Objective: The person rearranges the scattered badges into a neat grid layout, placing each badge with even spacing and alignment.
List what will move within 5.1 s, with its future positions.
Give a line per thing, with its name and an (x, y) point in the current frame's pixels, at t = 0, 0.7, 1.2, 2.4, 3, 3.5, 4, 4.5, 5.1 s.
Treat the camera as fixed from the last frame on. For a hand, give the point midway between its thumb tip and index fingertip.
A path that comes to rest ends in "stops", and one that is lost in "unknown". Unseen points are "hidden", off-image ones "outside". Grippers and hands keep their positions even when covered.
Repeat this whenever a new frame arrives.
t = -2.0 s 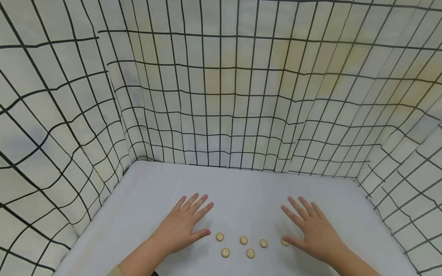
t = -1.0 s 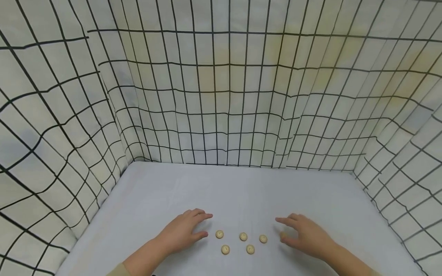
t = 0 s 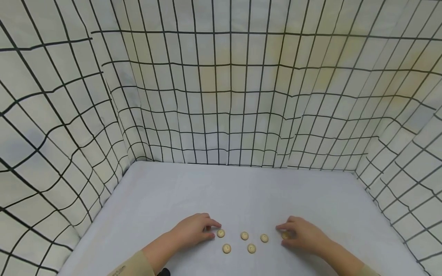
round beige badge: (285, 235) (285, 235) (284, 235) (286, 236) (283, 231) (274, 220) (262, 206) (246, 197) (231, 187)
right hand: (270, 237) (272, 236) (274, 235) (274, 235) (272, 231) (264, 220) (251, 206) (236, 198) (222, 188)

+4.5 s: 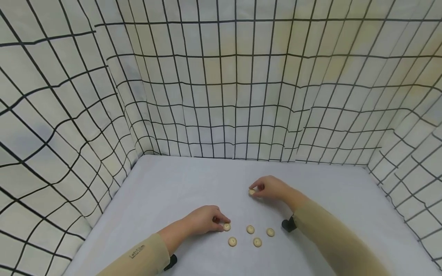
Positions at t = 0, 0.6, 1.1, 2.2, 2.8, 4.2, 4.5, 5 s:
round beige badge: (252, 192) (237, 181) (229, 180) stops
right hand: (242, 193) (228, 182) (220, 181) (221, 180) (229, 181) (262, 214) (267, 222) (264, 229)

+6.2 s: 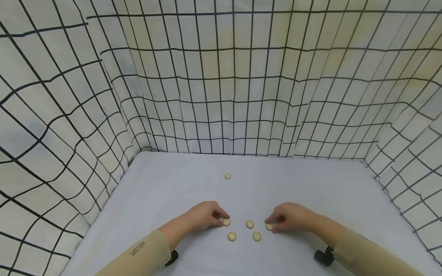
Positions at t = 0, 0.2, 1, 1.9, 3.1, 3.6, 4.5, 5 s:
round beige badge: (269, 226) (269, 226) (269, 226) (270, 221) (259, 194) (253, 181) (248, 176) (248, 176)
right hand: (259, 227) (259, 226) (260, 227) (260, 222) (250, 194) (244, 181) (240, 177) (239, 176)

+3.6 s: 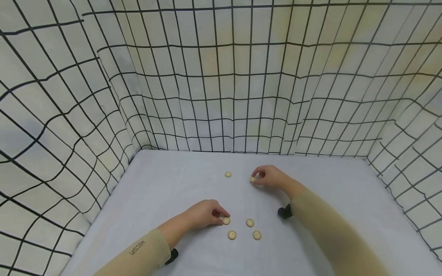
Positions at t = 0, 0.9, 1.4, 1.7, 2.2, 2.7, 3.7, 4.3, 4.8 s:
right hand: (244, 180) (240, 175) (239, 175) (239, 174) (239, 174) (242, 175) (248, 195) (245, 212) (241, 221)

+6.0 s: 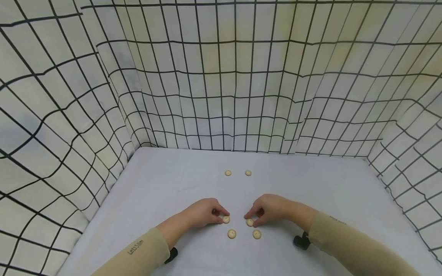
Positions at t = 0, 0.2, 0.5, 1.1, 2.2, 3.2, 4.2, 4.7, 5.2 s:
round beige badge: (250, 222) (250, 222) (250, 223) (251, 222) (260, 204) (271, 181) (268, 173) stops
right hand: (240, 222) (240, 222) (241, 222) (241, 222) (251, 204) (262, 181) (259, 173) stops

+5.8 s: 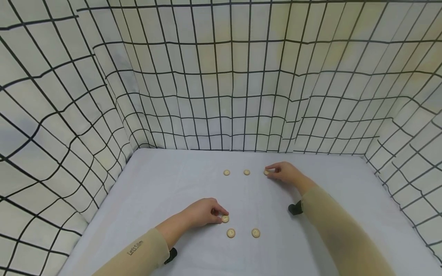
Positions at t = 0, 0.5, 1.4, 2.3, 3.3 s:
right hand: (258, 172) (259, 175) (256, 187) (253, 211) (247, 231)

